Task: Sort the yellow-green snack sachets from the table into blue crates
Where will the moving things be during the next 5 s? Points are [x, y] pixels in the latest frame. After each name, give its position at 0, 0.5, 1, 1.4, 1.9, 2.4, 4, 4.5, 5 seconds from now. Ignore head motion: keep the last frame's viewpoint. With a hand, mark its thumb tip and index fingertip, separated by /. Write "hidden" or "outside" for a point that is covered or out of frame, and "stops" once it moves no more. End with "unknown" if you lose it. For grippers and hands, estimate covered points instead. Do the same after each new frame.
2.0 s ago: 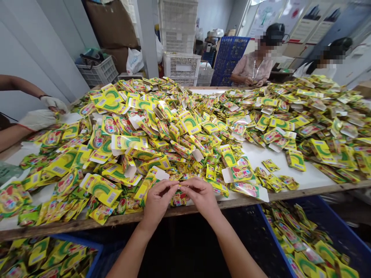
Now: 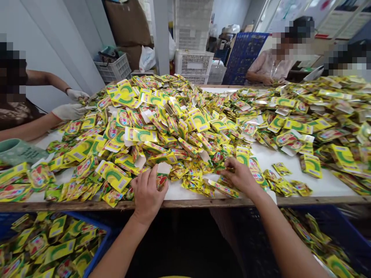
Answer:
yellow-green snack box: [161, 177] [182, 181] [172, 182] [170, 186] [168, 186] [171, 189] hidden hidden hidden
bunch of small green sachets: [225, 175] [187, 171] [174, 174] hidden hidden hidden hidden hidden hidden
bunch of small green sachets: hidden hidden hidden hidden hidden hidden [218, 157] [219, 182] [214, 184]
left hand: [165, 179]/[157, 165] [185, 184]/[179, 164] [184, 185]/[178, 179] [179, 185]/[179, 181] [176, 188]/[177, 182] [170, 185]/[174, 178] unknown
right hand: [222, 170]/[224, 166] [189, 171]/[183, 168] [178, 172]/[177, 178] [180, 180]/[177, 185] [174, 179]/[167, 180] [171, 186]/[172, 183] [219, 158]/[223, 157] [215, 182]/[219, 182] [214, 182]/[216, 173]

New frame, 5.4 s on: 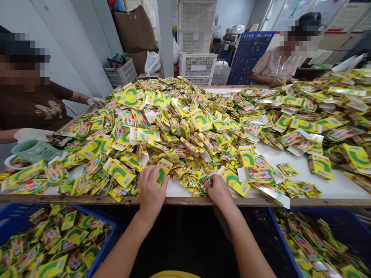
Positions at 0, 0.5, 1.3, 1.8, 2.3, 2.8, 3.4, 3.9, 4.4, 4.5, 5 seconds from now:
yellow-green snack box: [161, 172] [171, 177] [177, 183] [176, 183] [174, 187] [175, 187] [175, 185] [176, 190] [115, 201] hidden hidden
bunch of small green sachets: [205, 184] [203, 184] [184, 165] [175, 176] hidden hidden hidden hidden hidden hidden hidden
bunch of small green sachets: hidden hidden hidden hidden hidden hidden hidden hidden [214, 163] [216, 167] [218, 176]
left hand: [170, 176]/[166, 167] [178, 178]/[164, 164] [182, 182]/[180, 169] [182, 186]/[180, 182] [176, 185]/[177, 173] [169, 182]/[173, 178] [172, 179]/[173, 173] [171, 192]/[178, 186] [110, 197]/[105, 187] unknown
right hand: [207, 183]/[208, 180] [200, 186]/[204, 181] [182, 166]/[182, 160] [182, 180]/[173, 180] [175, 183]/[170, 182] [179, 178]/[175, 175] [176, 177]/[176, 174] [184, 191]/[176, 186] [209, 170]/[211, 157] [212, 174]/[214, 160] [220, 173]/[223, 170]

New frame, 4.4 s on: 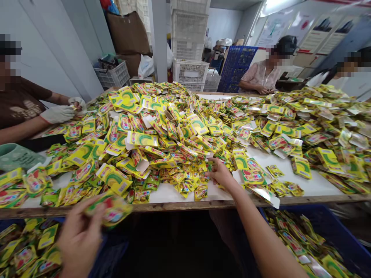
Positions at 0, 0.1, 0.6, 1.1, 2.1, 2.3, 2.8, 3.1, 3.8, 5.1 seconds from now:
yellow-green snack box: hidden hidden hidden hidden [227, 188] [217, 190] [193, 181] [174, 186] [172, 189] [169, 193]
bunch of small green sachets: [210, 166] [212, 170] [215, 178] [225, 184] [256, 206] [236, 194] [219, 188] [184, 178] hidden hidden
right hand: [206, 173]/[207, 160] [209, 176]/[210, 163] [217, 175]/[219, 172] [231, 185]/[232, 185] [253, 205]/[252, 202] [232, 194]/[233, 191] [215, 191]/[217, 186] [186, 181]/[183, 175] [181, 188]/[169, 185] [168, 189]/[169, 184]

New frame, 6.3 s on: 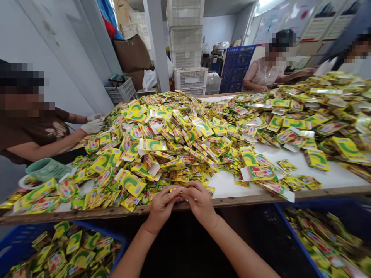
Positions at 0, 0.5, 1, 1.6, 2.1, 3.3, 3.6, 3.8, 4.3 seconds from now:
yellow-green snack box: hidden hidden hidden hidden [169, 178] [177, 185] [176, 187] stops
bunch of small green sachets: hidden hidden [230, 163] [207, 192] [216, 185] [177, 178] hidden hidden hidden
right hand: [183, 193]/[179, 193] [233, 176]/[228, 176] [227, 165]/[228, 164] [206, 189]/[212, 187] [213, 183]/[214, 182] [181, 178]/[179, 181] [180, 184]/[176, 186] [181, 182]/[180, 183] [177, 178]/[176, 179]

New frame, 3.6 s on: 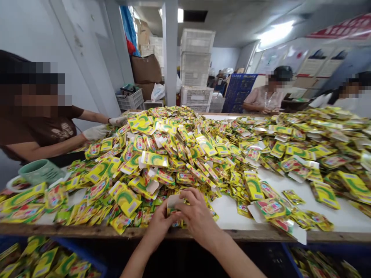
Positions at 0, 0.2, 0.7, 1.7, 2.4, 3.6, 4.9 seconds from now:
left hand: [183, 211]/[182, 196] [172, 206]/[177, 200] [172, 200]/[174, 195] [174, 213]/[173, 200] [177, 217]/[175, 201] [173, 214]/[175, 198] [173, 215]/[174, 194]
right hand: [181, 207]/[176, 209] [182, 204]/[180, 205] [179, 200]/[177, 200] [182, 206]/[179, 209] [182, 206]/[181, 210] [186, 201]/[182, 207] [178, 197]/[176, 200]

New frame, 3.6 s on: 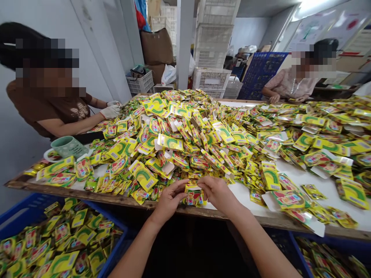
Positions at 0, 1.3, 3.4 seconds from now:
left hand: [188, 195]/[190, 181] [188, 196]/[188, 178] [207, 144]/[203, 140]
right hand: [201, 185]/[197, 190] [193, 180]/[191, 183] [262, 177]/[254, 172]

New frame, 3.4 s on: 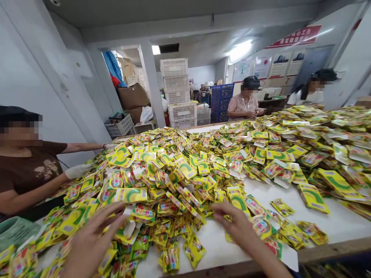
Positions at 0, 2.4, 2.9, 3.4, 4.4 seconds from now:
heap of sachets and boxes: hidden [222, 137] [222, 134] [222, 130] [228, 151]
left hand: [143, 202]/[144, 195] [213, 137]/[215, 140] unknown

